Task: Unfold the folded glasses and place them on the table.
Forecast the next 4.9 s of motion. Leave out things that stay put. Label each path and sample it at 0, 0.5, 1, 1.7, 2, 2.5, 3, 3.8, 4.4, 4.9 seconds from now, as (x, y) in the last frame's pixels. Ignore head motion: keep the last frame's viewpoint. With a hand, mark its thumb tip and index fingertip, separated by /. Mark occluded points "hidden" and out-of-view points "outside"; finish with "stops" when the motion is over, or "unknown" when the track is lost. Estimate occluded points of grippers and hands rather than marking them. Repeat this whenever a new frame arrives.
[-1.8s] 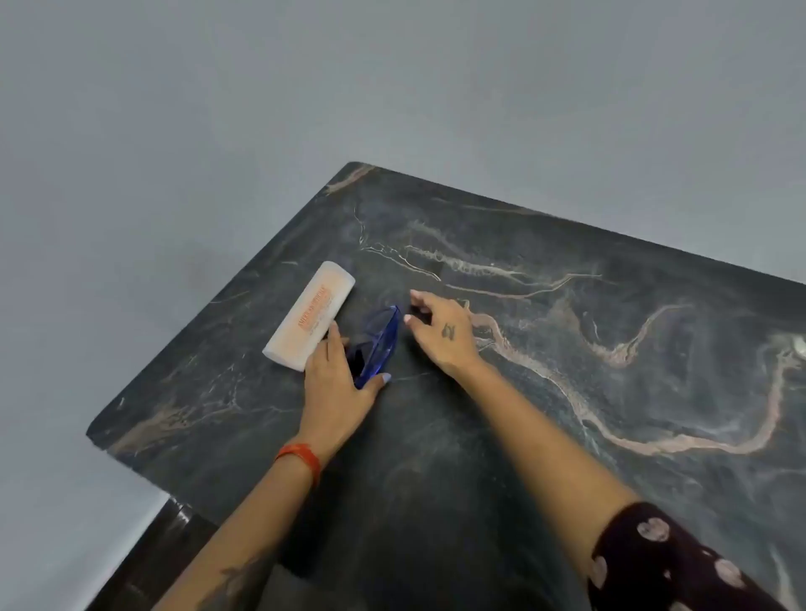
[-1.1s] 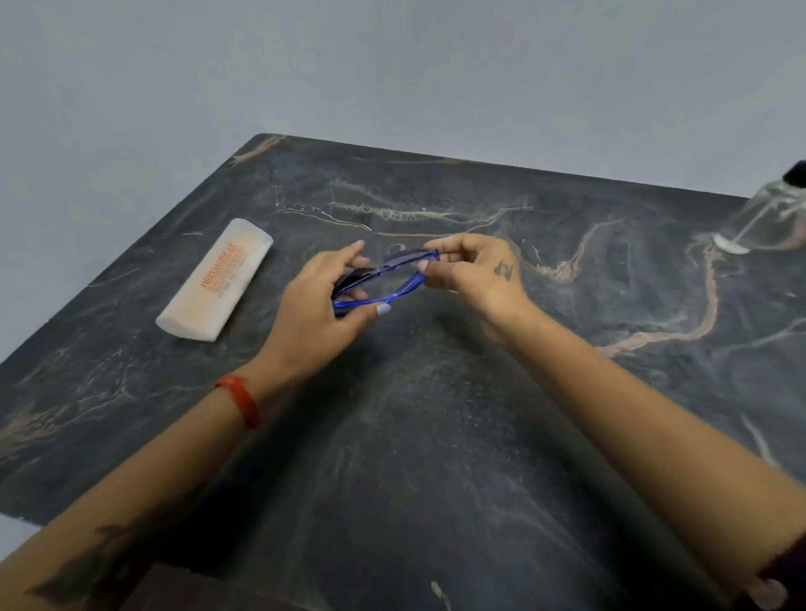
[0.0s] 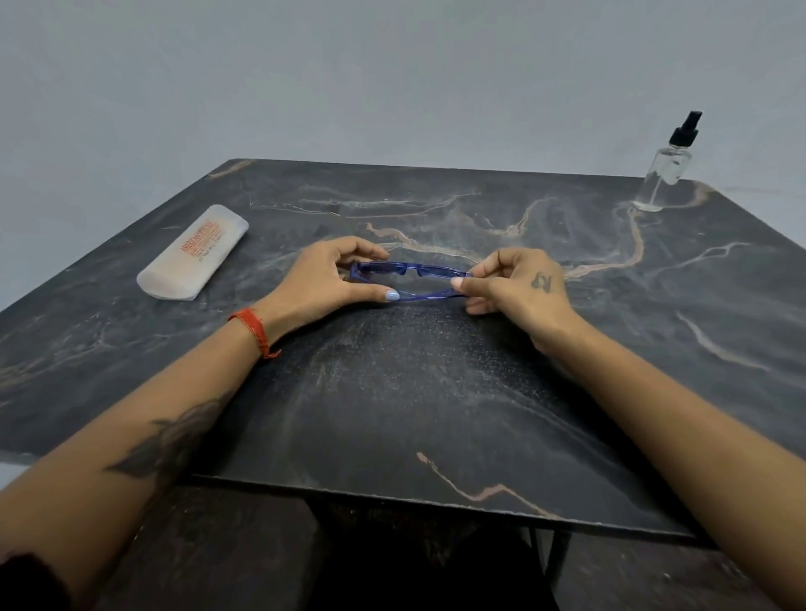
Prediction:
blue-framed glasses: (409, 273) (413, 284) (411, 286) (411, 290) (412, 277) (406, 279) (412, 292) (415, 287) (414, 294) (412, 307)
left hand: (400, 296)/(392, 258) (394, 293)/(391, 269) (391, 294)/(391, 270) (368, 291)/(381, 276) (373, 299)/(387, 285) (374, 285)/(376, 284) (374, 284)/(389, 280) (358, 247)/(362, 249) (356, 259)/(361, 249) (362, 272)/(366, 262)
right hand: (450, 284)/(469, 282) (448, 290)/(467, 287) (446, 300)/(465, 285) (449, 284)/(447, 269) (449, 306)/(429, 284) (448, 301)/(437, 291) (443, 314)/(443, 285) (463, 258)/(471, 258) (467, 274)/(471, 267) (465, 291)/(470, 284)

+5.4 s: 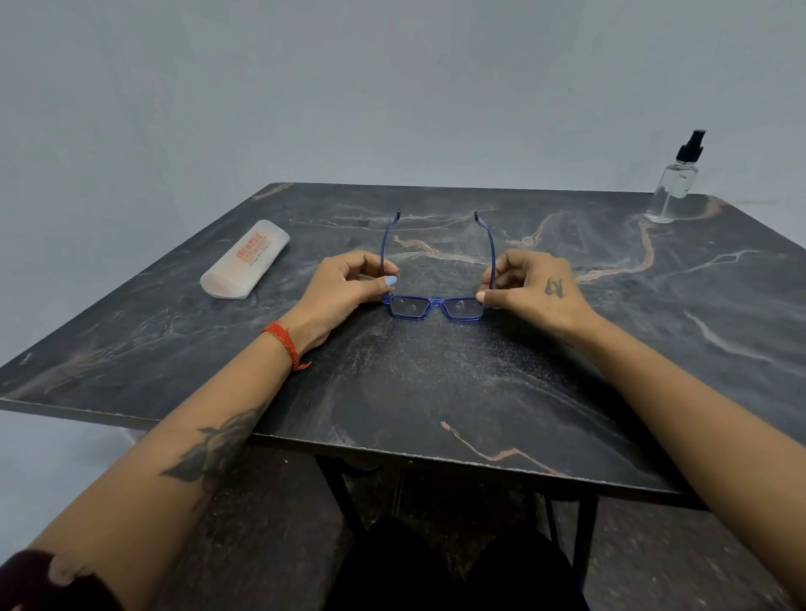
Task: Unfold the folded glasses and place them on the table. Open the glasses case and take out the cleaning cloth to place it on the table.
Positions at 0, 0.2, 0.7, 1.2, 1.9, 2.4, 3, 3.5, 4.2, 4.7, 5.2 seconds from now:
translucent white glasses case: (246, 259) (246, 259) (246, 259) (246, 259) (243, 255) (259, 245) (272, 277) (277, 285) (265, 287) stops
left hand: (395, 283)/(396, 273) (399, 291)/(397, 270) (363, 260)/(343, 224) (267, 227)/(235, 192) (264, 274)/(209, 229) (266, 265)/(241, 231) (271, 289)/(258, 261) (272, 293)/(262, 267) (272, 293)/(262, 264) (268, 283)/(259, 260) (246, 254)/(252, 264)
right hand: (476, 297)/(485, 286) (478, 305)/(483, 280) (519, 232)/(528, 205) (280, 173)/(302, 131) (226, 232)/(277, 204) (258, 216)/(303, 201) (293, 264)/(335, 222) (291, 279)/(298, 240) (282, 284)/(275, 245) (277, 267)/(279, 249) (283, 279)/(295, 268)

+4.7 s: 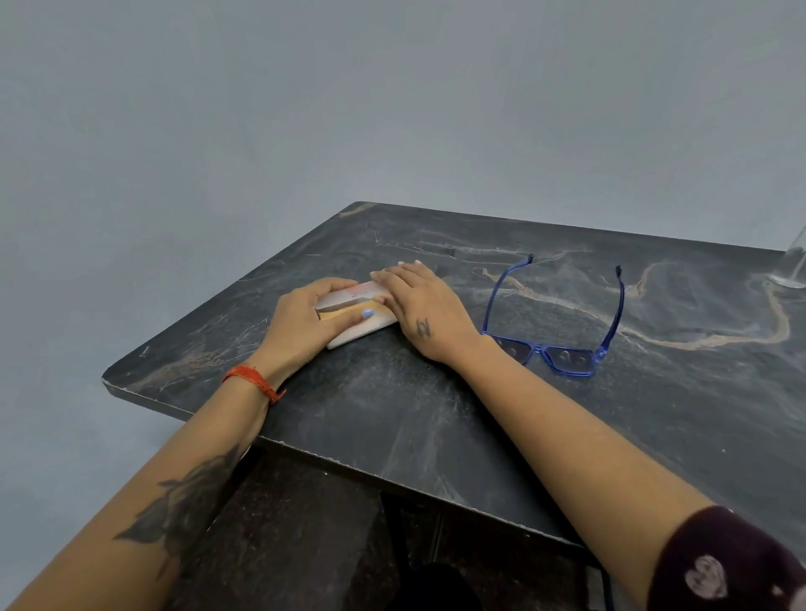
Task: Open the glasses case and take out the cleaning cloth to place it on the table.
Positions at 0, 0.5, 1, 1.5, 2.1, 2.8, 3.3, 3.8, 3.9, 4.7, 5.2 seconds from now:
translucent white glasses case: (360, 311) (366, 309) (363, 302) (363, 307) (363, 307) (364, 309) (370, 307) (375, 305) (376, 305) (355, 298) (355, 298)
yellow cleaning cloth: (346, 310) (346, 310) (346, 310) (346, 310) (357, 316) (359, 305) (375, 289) (393, 291) (395, 295) (472, 350) (495, 381)
left hand: (369, 308)/(360, 283) (353, 277)/(353, 286) (346, 269)/(337, 289) (349, 271)/(340, 285) (349, 270)/(340, 285) (347, 275)/(343, 286) (345, 281)/(350, 274) (357, 298)/(363, 280) (358, 298)/(364, 278) (439, 343)/(441, 347) (456, 356)/(450, 355)
right hand: (377, 292)/(378, 273) (382, 305)/(395, 295) (379, 291)/(383, 282) (379, 300)/(395, 274) (396, 276)/(396, 269) (390, 285)/(386, 277) (394, 273)/(395, 278) (412, 276)/(411, 281) (418, 275)/(414, 279) (490, 339)/(495, 334) (530, 382)/(528, 370)

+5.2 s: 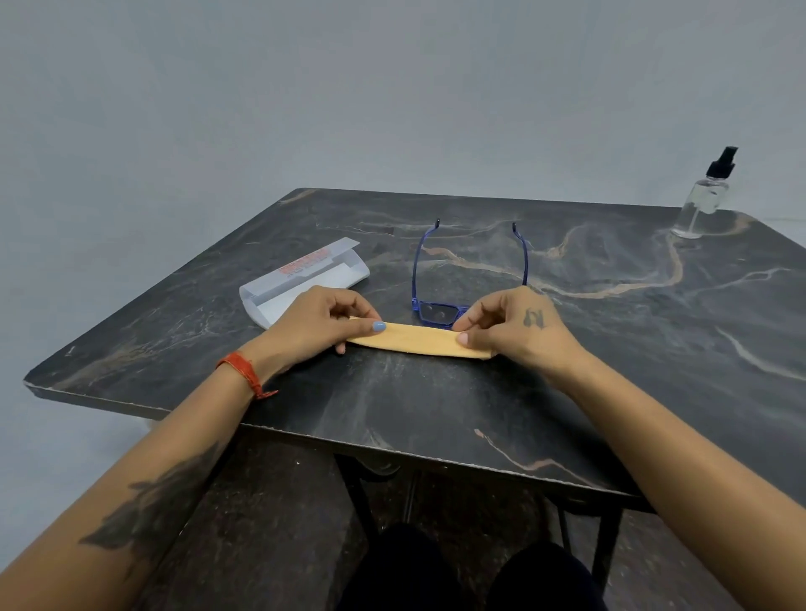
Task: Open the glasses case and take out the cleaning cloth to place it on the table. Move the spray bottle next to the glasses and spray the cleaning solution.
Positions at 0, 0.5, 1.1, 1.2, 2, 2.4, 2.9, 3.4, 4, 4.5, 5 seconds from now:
clear spray bottle with black nozzle: (704, 195) (704, 195) (704, 195) (704, 195) (704, 195) (704, 197) (702, 188) (693, 232) (647, 287) (655, 281) (655, 281)
left hand: (385, 323)/(381, 323) (385, 317)/(383, 306) (610, 311)/(606, 271) (631, 288)/(616, 246) (701, 203)/(667, 177) (682, 219)/(659, 197) (688, 207)/(676, 194) (685, 245)/(664, 227) (636, 306)/(612, 277) (646, 304)/(615, 251) (497, 245)/(477, 188)
right hand: (454, 339)/(451, 328) (462, 331)/(462, 329) (611, 308)/(614, 285) (638, 287)/(648, 259) (694, 203)/(768, 184) (686, 213)/(727, 193) (690, 202)/(705, 198) (666, 254)/(692, 240) (619, 307)/(644, 289) (641, 304)/(702, 270) (540, 275)/(590, 213)

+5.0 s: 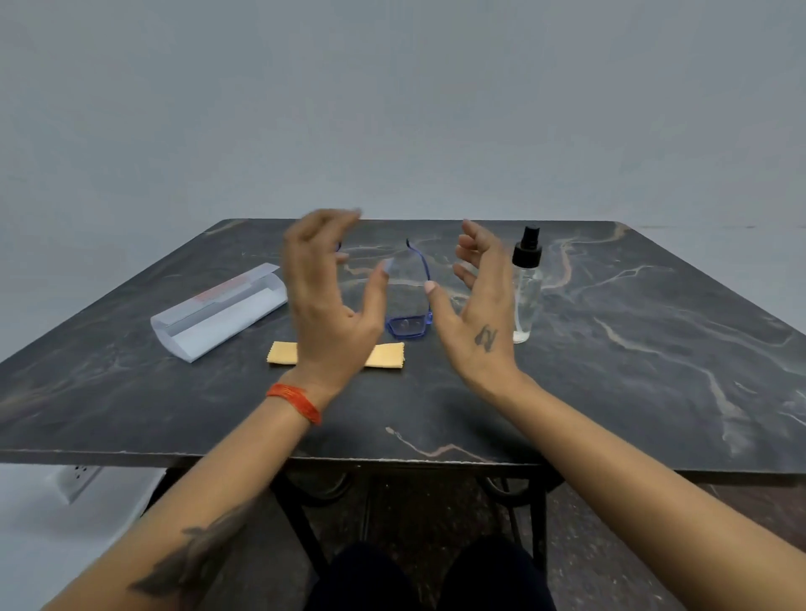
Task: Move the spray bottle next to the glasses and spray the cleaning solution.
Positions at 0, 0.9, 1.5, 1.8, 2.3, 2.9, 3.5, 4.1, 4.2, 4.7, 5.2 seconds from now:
blue-framed glasses: (403, 324) (387, 308) (383, 292) (381, 288) (388, 277) (387, 267) (393, 266) (387, 266) (384, 267) (390, 259) (389, 258)
clear spray bottle with black nozzle: (526, 287) (526, 287) (526, 287) (526, 287) (487, 283) (441, 298) (426, 307) (418, 304) (415, 304) (430, 301) (446, 296)
left hand: (385, 257)/(357, 208) (343, 311)/(346, 293) (339, 300)/(340, 284) (338, 295)/(339, 281) (345, 283)/(344, 268) (349, 275)/(348, 259) (352, 272)/(351, 252) (353, 269)/(353, 251) (353, 269)/(354, 251) (349, 268)/(346, 250) (344, 268)/(343, 250)
right hand: (432, 282)/(465, 226) (435, 297)/(428, 285) (447, 274)/(456, 246) (488, 270)/(557, 203) (466, 297)/(514, 208) (410, 302)/(413, 220) (411, 316)/(398, 238) (401, 315)/(385, 251) (402, 316)/(384, 252) (418, 309)/(417, 230) (432, 299)/(429, 236)

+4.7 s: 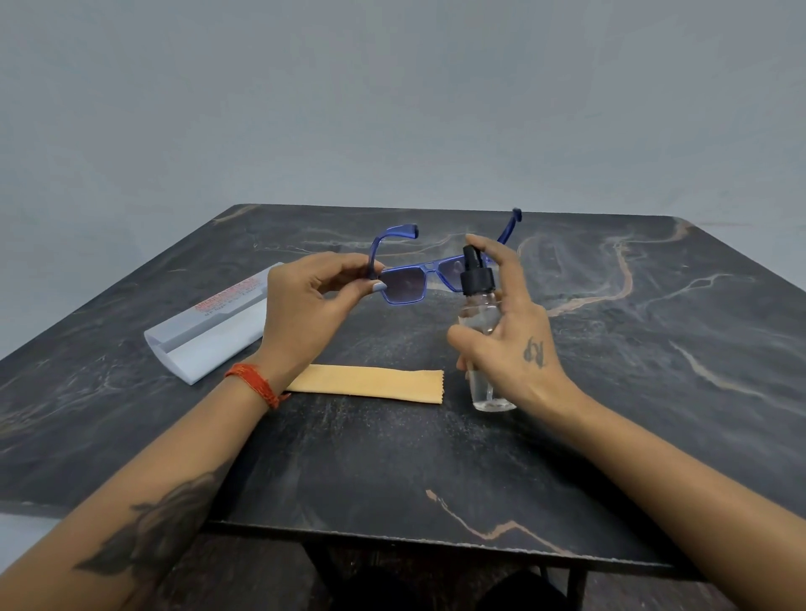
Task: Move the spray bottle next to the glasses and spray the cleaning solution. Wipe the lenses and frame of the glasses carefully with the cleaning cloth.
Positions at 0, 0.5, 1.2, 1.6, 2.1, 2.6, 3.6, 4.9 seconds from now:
blue-framed glasses: (431, 268) (429, 267) (428, 265) (425, 263) (419, 266) (411, 274) (392, 269) (393, 271)
yellow cleaning cloth: (365, 383) (365, 383) (365, 383) (365, 383) (365, 383) (365, 383) (366, 385) (410, 386)
clear spray bottle with black nozzle: (482, 326) (502, 320) (500, 316) (510, 317) (542, 285) (531, 291) stops
left hand: (379, 278)/(377, 256) (373, 278)/(373, 255) (373, 275)/(372, 252) (371, 274)/(370, 255) (370, 275)/(365, 255) (364, 280)/(361, 263) (348, 277)/(346, 258) (350, 279)/(347, 260)
right hand: (463, 332)/(468, 235) (480, 319)/(484, 243) (482, 317)/(480, 236) (492, 318)/(497, 230) (522, 291)/(582, 191) (489, 295)/(543, 229) (300, 375)/(296, 357) (373, 385)/(357, 376)

